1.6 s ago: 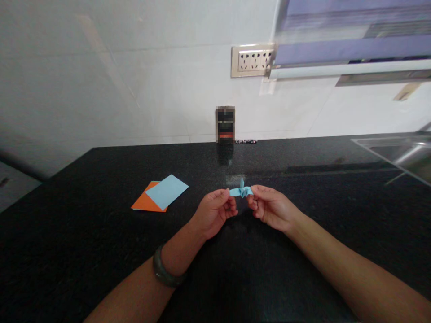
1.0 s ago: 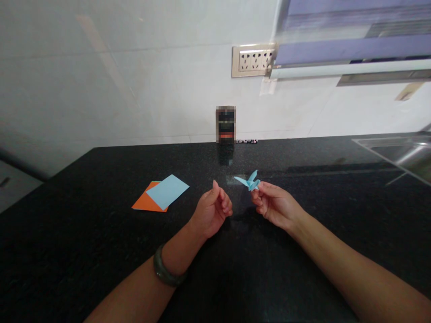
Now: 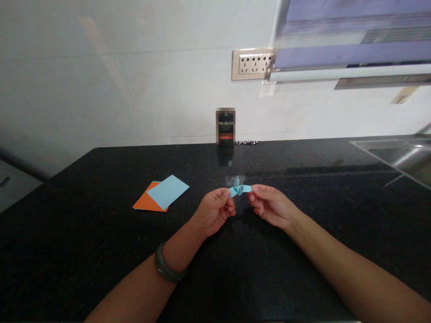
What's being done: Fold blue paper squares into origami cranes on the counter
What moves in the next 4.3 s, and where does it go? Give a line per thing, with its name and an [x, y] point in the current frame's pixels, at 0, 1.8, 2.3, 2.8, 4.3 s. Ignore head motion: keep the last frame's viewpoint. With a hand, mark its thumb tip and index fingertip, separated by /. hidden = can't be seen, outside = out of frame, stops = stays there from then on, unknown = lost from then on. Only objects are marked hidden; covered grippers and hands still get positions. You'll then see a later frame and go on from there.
light blue origami crane: [239, 189] [255, 157] stops
right hand: [252, 189]/[254, 193] [263, 151]/[266, 154] [270, 150]/[269, 151] [270, 174]/[271, 178] [244, 191]/[243, 197]

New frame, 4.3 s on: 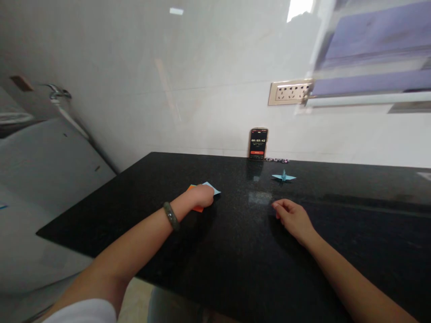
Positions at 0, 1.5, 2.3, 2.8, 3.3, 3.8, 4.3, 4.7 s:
light blue paper square: hidden [265, 209] [257, 225] [255, 240] [262, 219] [263, 219] [263, 216] [264, 214]
right hand: [273, 203]/[271, 209] [276, 202]/[276, 194] [269, 212]/[266, 201] [265, 215]/[262, 215] [272, 205]/[274, 207] [273, 204]/[272, 207] [276, 202]/[274, 206] [277, 202]/[275, 204]

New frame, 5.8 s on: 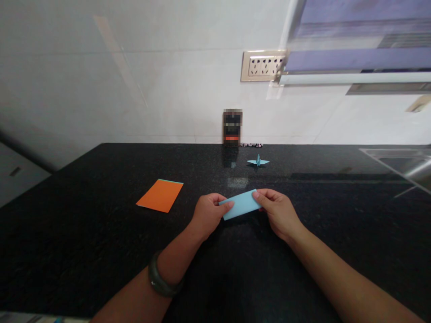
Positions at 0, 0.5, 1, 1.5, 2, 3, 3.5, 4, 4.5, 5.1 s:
light blue paper square: [240, 205] [240, 206] [240, 210] [238, 206] [231, 199] [240, 211] [241, 208] [239, 216] [238, 214] [232, 203]
left hand: [235, 202]/[230, 206] [235, 204]/[233, 206] [237, 204]/[238, 210] [236, 200]/[236, 205] [228, 192]/[229, 195] [237, 211]/[241, 212] [229, 200]/[231, 189] [236, 210]/[234, 215] [234, 208]/[233, 213] [232, 195]/[236, 197]
right hand: [253, 193]/[252, 196] [252, 194]/[251, 197] [247, 196]/[246, 201] [235, 207]/[235, 204] [238, 203]/[239, 207] [245, 211]/[241, 214] [254, 206]/[251, 209] [247, 211]/[243, 214] [245, 211]/[241, 213] [241, 205]/[241, 215]

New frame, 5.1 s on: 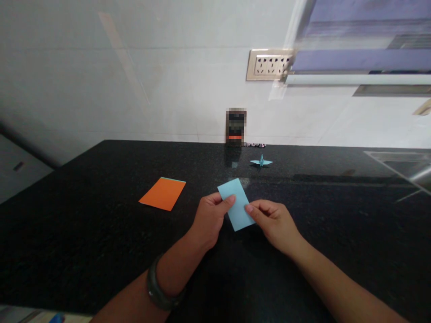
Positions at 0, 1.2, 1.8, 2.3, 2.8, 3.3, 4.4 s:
light blue paper square: [237, 205] [242, 207] [244, 209] [243, 210] [242, 212] [237, 209] [243, 196]
left hand: [237, 196]/[241, 198] [246, 202]/[249, 201] [247, 202]/[250, 203] [248, 203]/[250, 207] [244, 204]/[245, 210] [241, 201]/[241, 206] [248, 205]/[244, 212]
right hand: [247, 207]/[245, 217] [249, 205]/[254, 210] [251, 201]/[251, 208] [251, 201]/[252, 210] [247, 205]/[250, 214] [246, 211]/[250, 217] [247, 206]/[255, 218]

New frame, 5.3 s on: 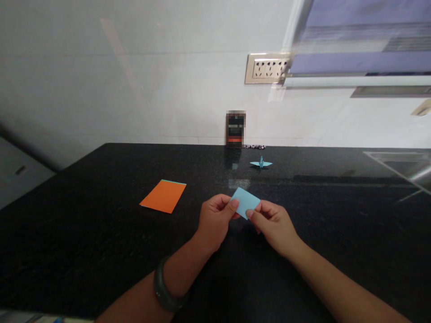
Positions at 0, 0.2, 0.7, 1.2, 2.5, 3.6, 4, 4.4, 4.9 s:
light blue paper square: [245, 203] [252, 219] [245, 203] [241, 213] [258, 219] [246, 220] [243, 223] [242, 223] [240, 219]
left hand: [240, 200]/[239, 207] [249, 209]/[246, 218] [241, 200]/[240, 208] [244, 203]/[243, 209] [253, 217]/[254, 217] [245, 213]/[248, 214] [243, 211]/[246, 212] [243, 210]/[247, 211] [243, 207]/[240, 210]
right hand: [247, 210]/[254, 219] [249, 206]/[250, 211] [247, 208]/[253, 216] [246, 210]/[250, 217] [254, 202]/[248, 205] [252, 208]/[248, 203] [258, 213]/[248, 214] [258, 215]/[247, 219] [255, 212]/[246, 203]

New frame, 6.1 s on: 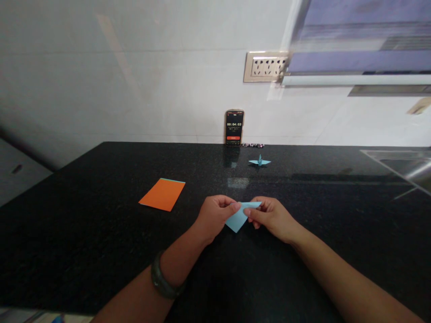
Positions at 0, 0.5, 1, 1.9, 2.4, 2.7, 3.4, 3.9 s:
light blue paper square: [239, 215] [240, 220] [239, 222] [240, 225] [240, 217] [253, 196] [247, 210] [240, 214]
left hand: [243, 205]/[239, 208] [247, 212]/[241, 213] [244, 203]/[241, 217] [247, 213]/[244, 221] [244, 205]/[242, 213] [228, 186]/[233, 199] [245, 207]/[244, 212] [240, 203]/[243, 208]
right hand: [244, 211]/[250, 215] [243, 214]/[250, 218] [241, 219]/[247, 222] [246, 209]/[248, 217] [244, 210]/[245, 211] [257, 198]/[256, 202] [251, 202]/[247, 197] [253, 209]/[241, 204]

